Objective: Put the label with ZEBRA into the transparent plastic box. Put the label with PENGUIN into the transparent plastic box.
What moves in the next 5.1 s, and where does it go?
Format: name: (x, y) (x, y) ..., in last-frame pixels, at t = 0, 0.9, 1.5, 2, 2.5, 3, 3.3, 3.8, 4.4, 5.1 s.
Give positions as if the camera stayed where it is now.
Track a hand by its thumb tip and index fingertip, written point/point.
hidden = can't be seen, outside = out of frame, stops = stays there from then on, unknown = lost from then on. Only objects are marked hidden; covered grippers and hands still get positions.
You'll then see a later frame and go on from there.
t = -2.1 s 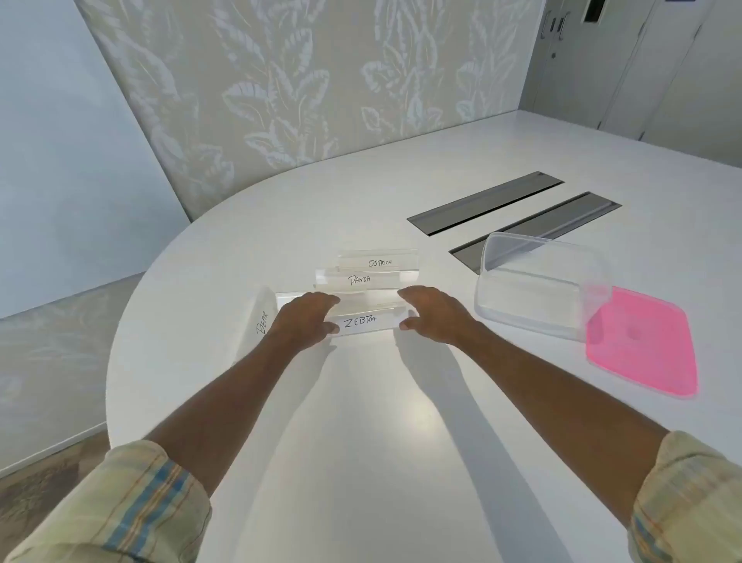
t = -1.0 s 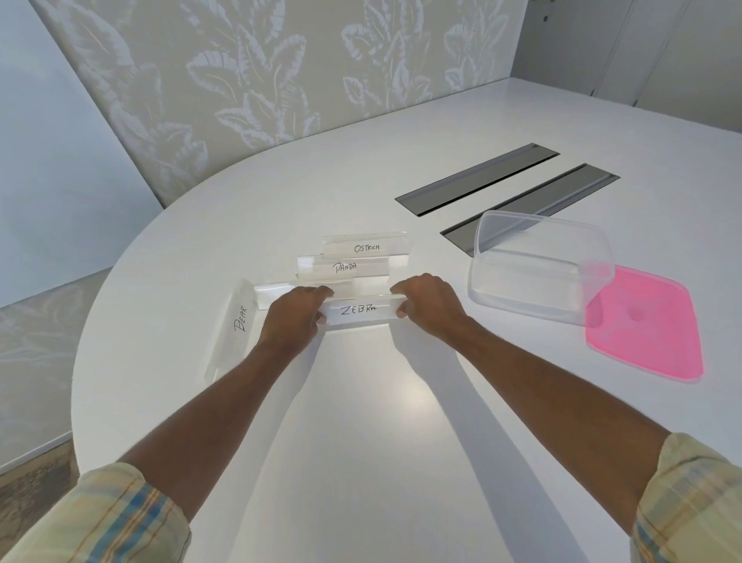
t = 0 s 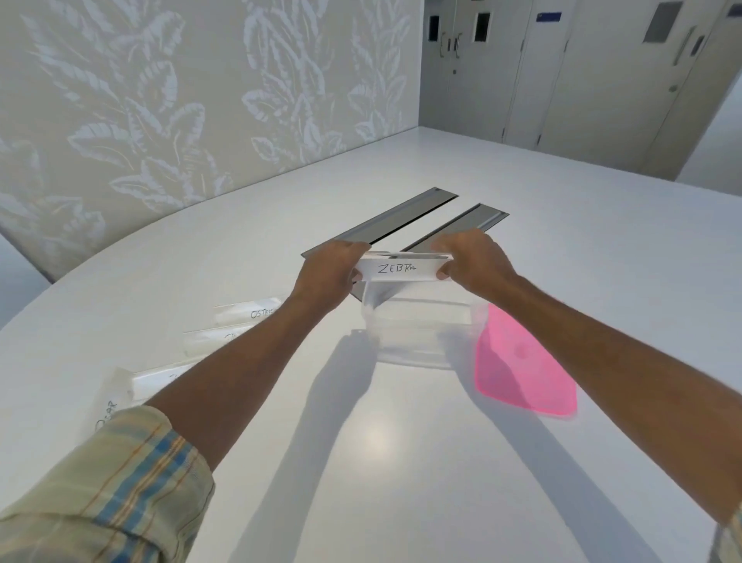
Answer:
ZEBRA label: (401, 267) (427, 303) (424, 307) stops
PENGUIN label: (174, 377) (174, 377) (174, 377) (174, 377) (174, 377) (197, 372) (194, 373) (213, 359) (299, 294) (412, 274)
left hand: (347, 272)/(363, 251) (388, 307)/(397, 288) (390, 309)/(398, 290) (372, 277)/(370, 266) (237, 316)/(227, 299) (177, 383)/(176, 356) (168, 394)/(177, 362) (178, 372)/(197, 345) (274, 304)/(287, 280) (361, 276)/(388, 275)
right hand: (450, 276)/(439, 257) (466, 312)/(459, 298) (466, 304)/(454, 295) (417, 268)/(411, 266) (304, 298)/(299, 294) (228, 358)/(224, 339) (225, 371)/(221, 352) (248, 353)/(237, 333) (341, 297)/(330, 283) (450, 283)/(440, 267)

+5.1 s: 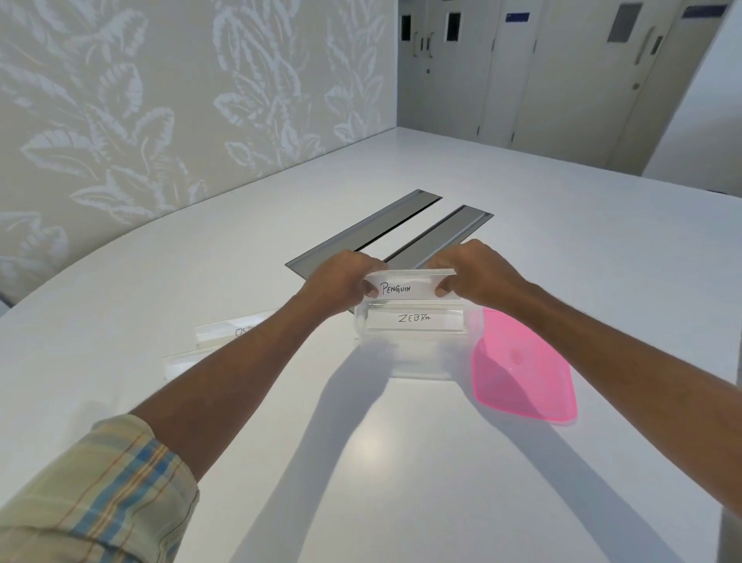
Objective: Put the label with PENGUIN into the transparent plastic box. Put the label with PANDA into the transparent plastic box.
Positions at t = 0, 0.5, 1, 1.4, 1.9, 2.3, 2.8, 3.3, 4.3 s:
PENGUIN label: (406, 286) (415, 295) (417, 312) (415, 316) stops
PANDA label: (209, 362) (209, 362) (209, 362) (209, 362) (209, 362) (209, 362) (209, 362) (217, 358) (228, 336)
left hand: (353, 289)/(380, 287) (377, 299)/(393, 289) (381, 312)/(395, 301) (385, 317)/(395, 306) (381, 283)/(378, 275) (218, 308)/(228, 298) (140, 386)/(137, 378) (149, 382)/(155, 369) (161, 350)/(165, 338)
right hand: (445, 292)/(434, 276) (451, 302)/(444, 286) (447, 317)/(441, 299) (445, 321)/(440, 304) (422, 295)/(422, 281) (326, 292)/(328, 278) (273, 358)/(281, 337) (265, 362)/(272, 339) (286, 334)/(288, 323)

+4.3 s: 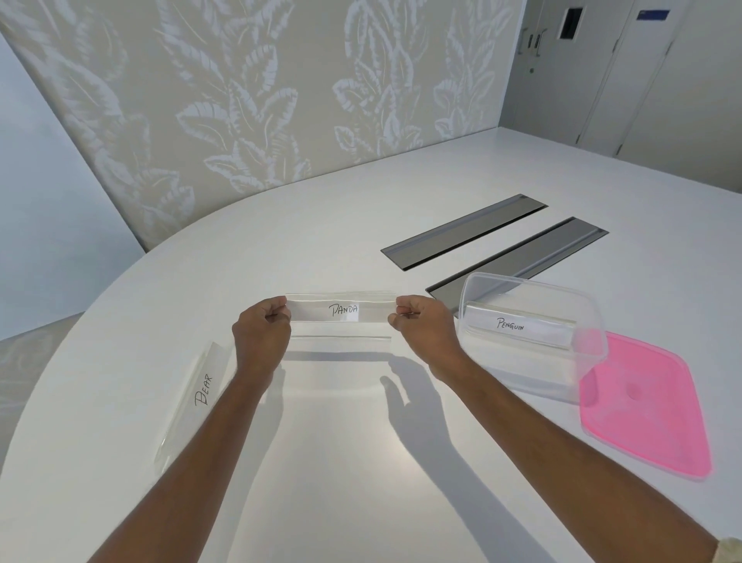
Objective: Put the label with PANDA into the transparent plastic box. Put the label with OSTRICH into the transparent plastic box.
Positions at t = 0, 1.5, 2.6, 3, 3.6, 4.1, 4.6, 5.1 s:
PANDA label: (341, 309) (529, 296) (522, 316) stops
left hand: (283, 310)/(286, 299) (470, 288)/(474, 277) (463, 307)/(469, 298) (469, 311)/(466, 310) (426, 281)/(427, 271) (313, 301)/(309, 291) (300, 311)/(300, 311) (300, 311)/(301, 311)
right hand: (396, 317)/(398, 307) (592, 307)/(601, 301) (593, 340)/(600, 337) (590, 340)/(598, 337) (523, 290)/(526, 283) (406, 295)/(407, 287) (407, 309)/(405, 297) (403, 312)/(401, 306)

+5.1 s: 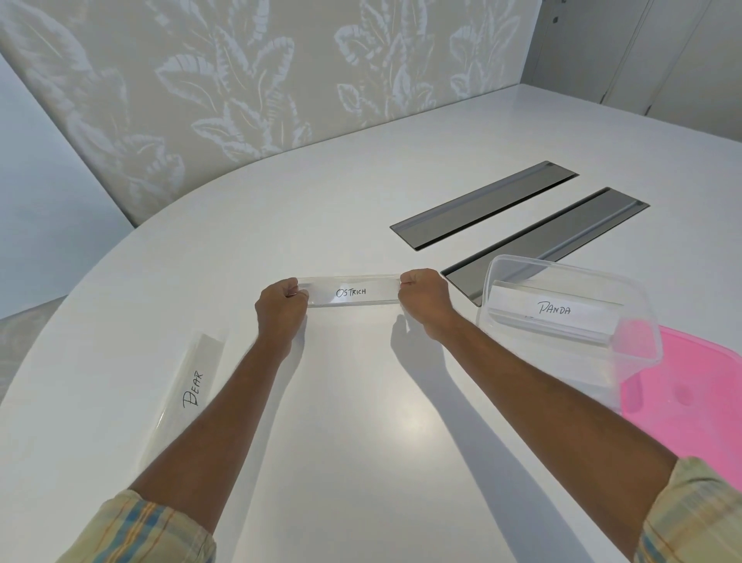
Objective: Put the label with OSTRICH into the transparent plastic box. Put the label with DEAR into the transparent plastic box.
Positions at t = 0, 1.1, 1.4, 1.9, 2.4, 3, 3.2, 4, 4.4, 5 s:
OSTRICH label: (351, 291) (487, 253) (549, 268) (581, 303) (565, 327) (553, 348) (553, 350) stops
left hand: (300, 299)/(301, 300) (424, 248)/(430, 233) (482, 261)/(476, 247) (507, 286)/(513, 297) (519, 264)/(501, 307) (539, 297)/(485, 322) (540, 298)/(486, 321) (540, 297)/(495, 326) (537, 298)/(490, 329) (488, 283)/(483, 288)
right hand: (418, 303)/(416, 296) (581, 272)/(569, 263) (646, 280)/(643, 265) (679, 313)/(676, 310) (675, 344)/(678, 340) (645, 343)/(646, 348) (642, 342)/(644, 347) (626, 341)/(644, 345) (624, 336)/(625, 342) (599, 302)/(602, 306)

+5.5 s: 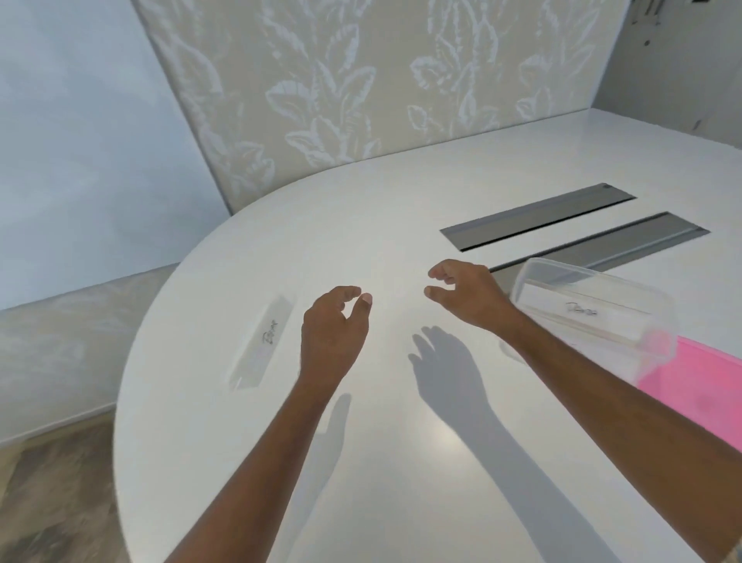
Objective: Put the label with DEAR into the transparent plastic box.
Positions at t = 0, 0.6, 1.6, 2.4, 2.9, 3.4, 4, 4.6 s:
DEAR label: (265, 337) (271, 334) (273, 336) (299, 331) (369, 313) (469, 291) (576, 292) (592, 319)
left hand: (357, 296)/(354, 293) (240, 352)/(237, 354) (242, 373)/(236, 372) (240, 356)/(238, 348) (300, 317)/(312, 335) (406, 269)/(410, 295) (514, 252)/(514, 273) (535, 256)/(539, 292)
right hand: (423, 291)/(426, 280) (293, 313)/(296, 299) (299, 309)/(284, 289) (353, 303)/(337, 295) (440, 302)/(423, 288) (558, 297)/(546, 286) (672, 311)/(666, 294) (670, 343)/(672, 329)

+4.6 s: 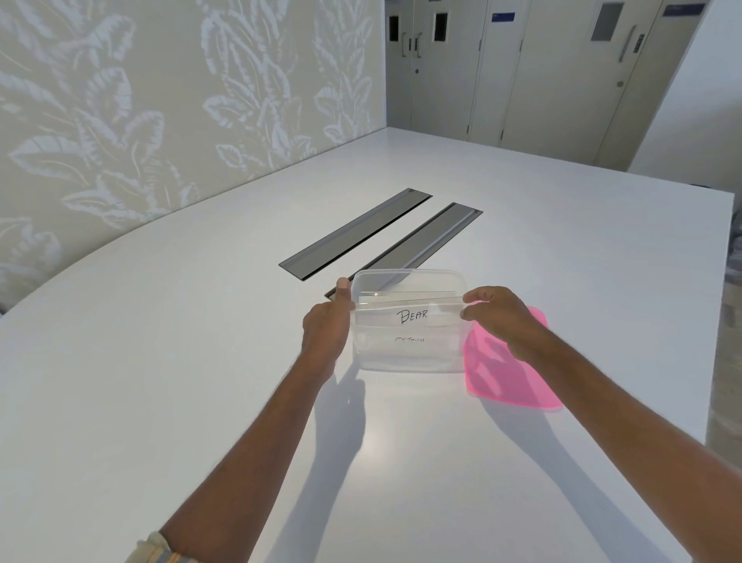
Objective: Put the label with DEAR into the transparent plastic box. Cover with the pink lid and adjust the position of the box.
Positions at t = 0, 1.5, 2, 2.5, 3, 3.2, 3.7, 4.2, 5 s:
DEAR label: (409, 313) (408, 336) stops
pink plastic lid: (512, 356) (512, 356) (512, 356) (512, 356) (513, 353) (514, 353) (523, 345) (537, 326) (448, 283)
left hand: (340, 277)/(360, 305) (388, 309)/(364, 336) (405, 308)/(403, 302) (493, 378)/(499, 367) (509, 403)/(514, 389) (510, 403)/(517, 390) (531, 404)/(533, 382) (510, 356)/(519, 347) (389, 288)/(378, 268)
right hand: (463, 314)/(463, 301) (434, 312)/(465, 339) (462, 308)/(471, 295) (539, 352)/(543, 342) (564, 386)/(574, 384) (568, 397)/(575, 398) (575, 362)/(578, 358) (580, 289)/(564, 309) (520, 302)/(516, 297)

